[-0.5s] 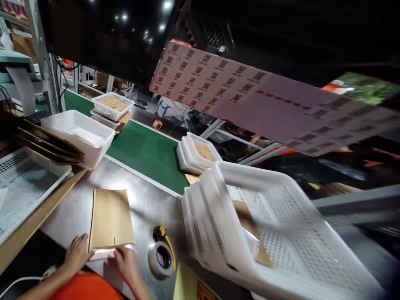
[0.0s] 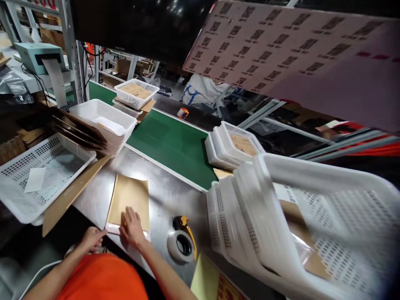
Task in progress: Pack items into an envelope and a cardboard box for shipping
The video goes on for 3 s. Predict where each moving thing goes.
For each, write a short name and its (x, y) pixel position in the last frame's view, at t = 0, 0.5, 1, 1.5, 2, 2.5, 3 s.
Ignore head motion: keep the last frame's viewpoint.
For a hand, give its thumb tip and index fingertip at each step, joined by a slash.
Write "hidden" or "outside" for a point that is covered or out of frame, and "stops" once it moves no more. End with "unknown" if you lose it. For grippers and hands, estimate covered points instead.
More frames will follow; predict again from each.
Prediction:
kraft mailing envelope: (129, 205) (129, 204) (128, 193) (131, 198) (127, 202) stops
white adhesive release strip: (116, 229) (131, 231) (155, 288) outside hidden hidden hidden
left hand: (104, 228)/(101, 236) (99, 230)/(102, 232) (105, 224)/(112, 220) (109, 221)/(114, 217) (102, 219)/(105, 221) (99, 217)/(102, 221) (100, 213)/(99, 205)
right hand: (121, 226)/(119, 215) (104, 230)/(104, 232) outside outside (130, 245)/(134, 226) (136, 234)/(132, 234) (136, 229)/(136, 224)

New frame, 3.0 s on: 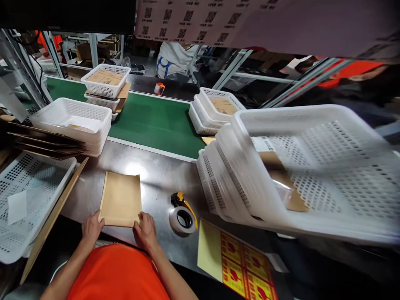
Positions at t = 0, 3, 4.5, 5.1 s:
white shipping label: (17, 207) (131, 226) (123, 252) (128, 261)
left hand: (99, 218)/(97, 211) (118, 225)/(113, 216) (128, 230)/(126, 235) (133, 242)/(123, 242)
right hand: (139, 221)/(137, 217) (144, 217)/(140, 218) (126, 233)/(123, 236) (129, 247)/(125, 248)

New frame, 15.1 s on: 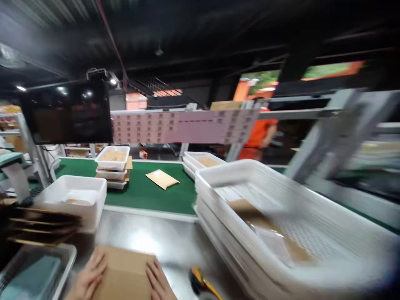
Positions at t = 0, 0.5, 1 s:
tape roll with yellow dispenser: (205, 287) outside (137, 258)
right hand: (146, 287)/(141, 265) outside (160, 273)/(142, 257)

